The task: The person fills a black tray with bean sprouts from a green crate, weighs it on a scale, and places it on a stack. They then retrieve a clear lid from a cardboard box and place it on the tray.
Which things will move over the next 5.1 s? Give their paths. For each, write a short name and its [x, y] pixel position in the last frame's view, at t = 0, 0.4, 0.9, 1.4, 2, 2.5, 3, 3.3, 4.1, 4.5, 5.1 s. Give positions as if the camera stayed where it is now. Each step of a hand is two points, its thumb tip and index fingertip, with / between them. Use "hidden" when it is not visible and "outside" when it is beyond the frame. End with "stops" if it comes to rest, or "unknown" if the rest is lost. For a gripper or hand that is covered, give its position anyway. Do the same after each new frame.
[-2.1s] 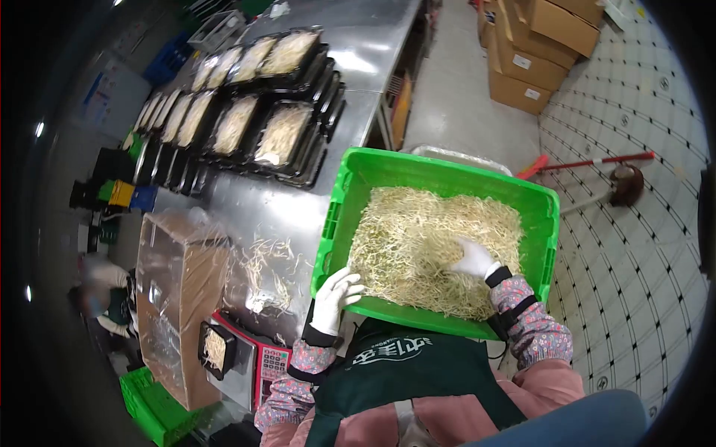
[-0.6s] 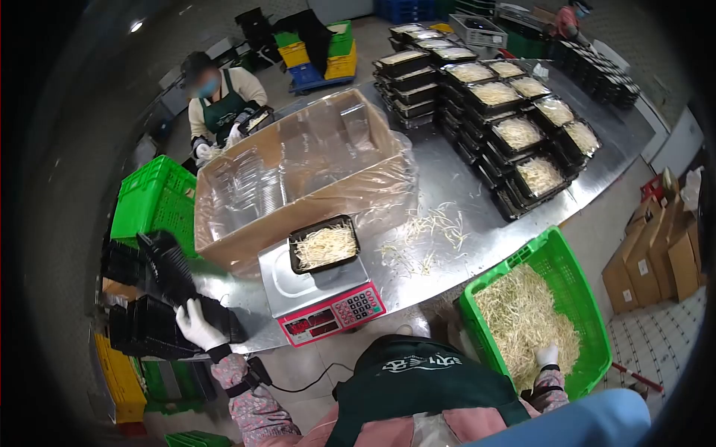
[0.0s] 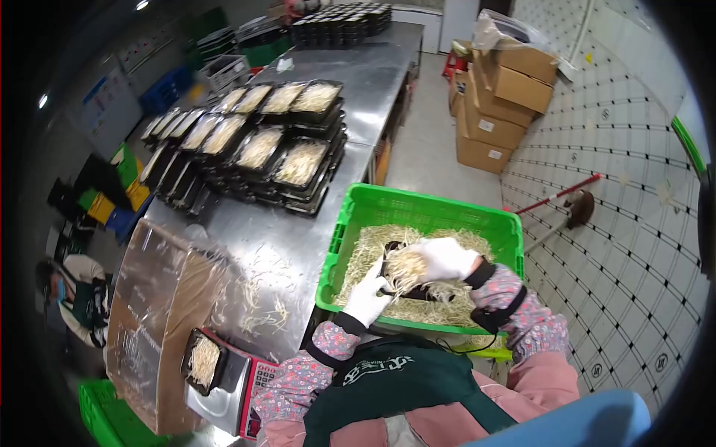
black plastic tray: [412, 272] [421, 267] [426, 284] [425, 283] [424, 284] [428, 284] [421, 287] [428, 282] [424, 285] stops
left hand: [388, 294]/[385, 290] [399, 291]/[394, 285] [397, 291]/[394, 275] [426, 294]/[433, 272] [392, 287]/[392, 269] [406, 290]/[407, 267] [414, 294]/[413, 280] [397, 271]/[400, 261] [388, 283]/[398, 276] [397, 291]/[398, 284] [395, 296]/[396, 286]
right hand: [418, 281]/[408, 254] [445, 267]/[444, 234] [425, 297]/[419, 274] [448, 303]/[450, 297] [437, 281]/[437, 270] [417, 297]/[414, 279] [413, 268]/[416, 261] [425, 255]/[421, 252] [419, 270]/[417, 272] [422, 299]/[418, 300] [404, 300]/[403, 280]

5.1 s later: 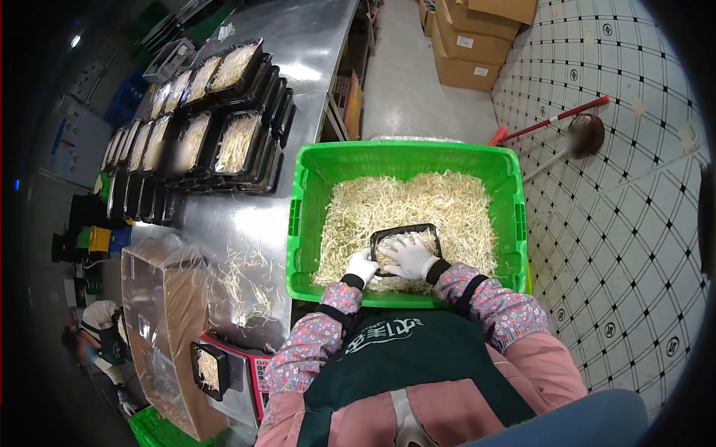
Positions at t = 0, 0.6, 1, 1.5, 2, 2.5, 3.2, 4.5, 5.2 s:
black plastic tray: [405, 249] [383, 225] [209, 275] [184, 393] [186, 393] [181, 375] [210, 277] [212, 292] [212, 292]
left hand: [377, 264]/[377, 250] [348, 250]/[345, 230] [214, 320]/[203, 308] [200, 419]/[188, 415] [197, 418]/[191, 415] [189, 401]/[180, 394] [215, 314]/[208, 305] [327, 260]/[323, 245] [324, 259]/[319, 265]
right hand: [385, 271]/[381, 246] [450, 184]/[444, 176] [322, 180]/[314, 174] [209, 293]/[203, 284] [236, 310]/[236, 307] [214, 321]/[210, 319] [227, 249]/[222, 244] [375, 258]/[373, 239] [346, 240]/[355, 209]

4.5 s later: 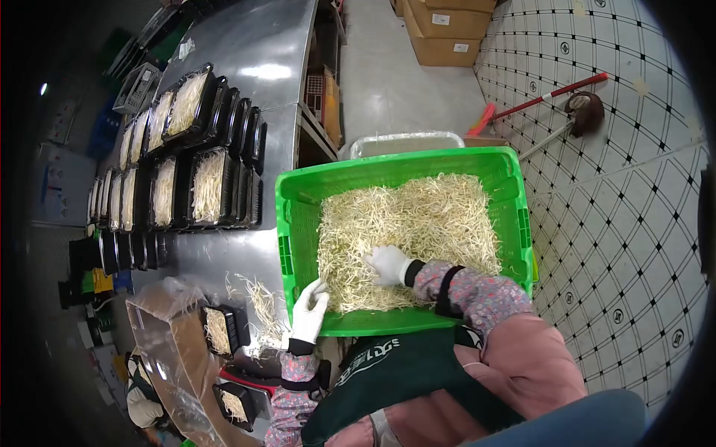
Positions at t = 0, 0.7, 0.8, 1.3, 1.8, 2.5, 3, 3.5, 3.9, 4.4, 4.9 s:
large clump of bean sprouts: hidden hidden hidden [349, 275] [349, 275] [351, 259] [349, 257] [414, 201] [451, 215] hidden hidden
left hand: [326, 296]/[319, 280] [323, 291]/[320, 293] [321, 288]/[320, 290] [322, 287]/[328, 283] [321, 282]/[331, 289] [327, 263]/[341, 265] [327, 261]/[345, 260] [388, 214]/[415, 206] [408, 235]/[415, 239] [430, 227]/[426, 197] [428, 264]/[429, 244]
right hand: [375, 279]/[370, 260] [343, 264]/[347, 227] [343, 269]/[348, 233] [343, 263]/[352, 234] [345, 263]/[353, 235] [354, 258]/[364, 230] [353, 261]/[358, 231] [427, 218]/[419, 170] [460, 268]/[438, 243] [467, 224]/[471, 203] [468, 260]/[467, 229]

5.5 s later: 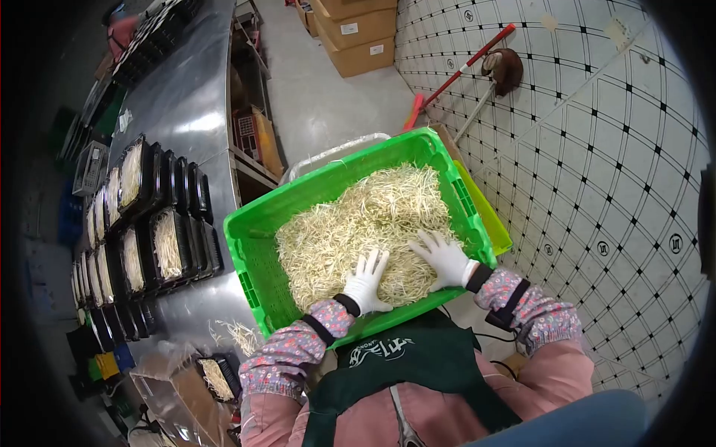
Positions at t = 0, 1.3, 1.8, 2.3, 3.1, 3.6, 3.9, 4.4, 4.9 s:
handful of bean sprouts: hidden [396, 241] [388, 249] [399, 242] [224, 379] [237, 440] hidden hidden hidden
left hand: [387, 306]/[386, 253] [388, 288]/[401, 261] [359, 295]/[354, 278] [338, 329]/[331, 313] outside outside outside outside outside
right hand: [434, 283]/[413, 239] [412, 261]/[410, 222] [398, 259]/[399, 230] [408, 257]/[403, 232] [242, 389]/[214, 372] outside outside [235, 437]/[232, 436] [208, 397]/[199, 396]

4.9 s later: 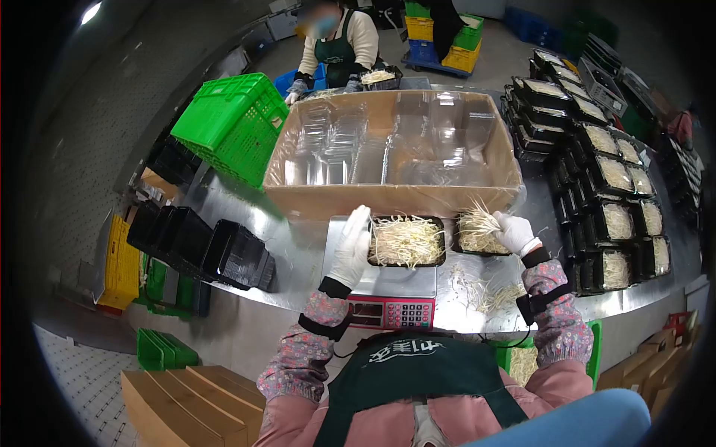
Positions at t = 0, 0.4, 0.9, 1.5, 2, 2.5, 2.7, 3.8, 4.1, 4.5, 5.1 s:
left hand: [366, 233]/[365, 211] [357, 231]/[348, 213] [398, 245]/[394, 230] [400, 242]/[393, 231] [353, 275]/[338, 232] [420, 257]/[415, 226] [420, 260]/[415, 228] [392, 246]/[386, 230] [387, 252]/[377, 224] [348, 291]/[327, 257] [319, 284]/[309, 268]
right hand: [494, 234]/[496, 220] [424, 237]/[433, 193] [416, 261]/[414, 236] [467, 233]/[469, 227] [485, 258]/[493, 218] [428, 260]/[435, 255] [434, 253]/[441, 251] [396, 242]/[398, 228] [414, 200]/[416, 182] [429, 176]/[433, 164] [482, 177]/[485, 165]

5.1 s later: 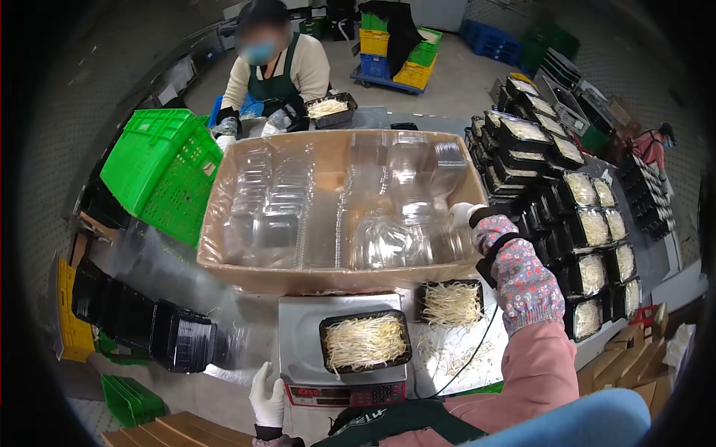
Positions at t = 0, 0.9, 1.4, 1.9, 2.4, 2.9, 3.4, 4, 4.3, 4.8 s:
clear plastic lid: [397, 240] [397, 240] [397, 240] [397, 240] [397, 240] [404, 233] [408, 234] [427, 243] [429, 231] [428, 246]
left hand: [280, 383]/[267, 366] [285, 380]/[280, 367] [293, 384]/[289, 370] [302, 347]/[298, 332] [377, 247]/[369, 225] [383, 243]/[361, 211] [384, 229]/[362, 213] [401, 249]/[397, 232] [404, 258]/[406, 244] [409, 266]/[411, 247]
right hand: [448, 234]/[451, 217] [422, 194]/[436, 193] [424, 239]/[418, 210] [442, 241]/[437, 203] [442, 232]/[424, 213] [442, 235]/[430, 213] [451, 237]/[439, 220] [467, 256]/[455, 244] [472, 234]/[461, 199] [451, 257]/[446, 232]

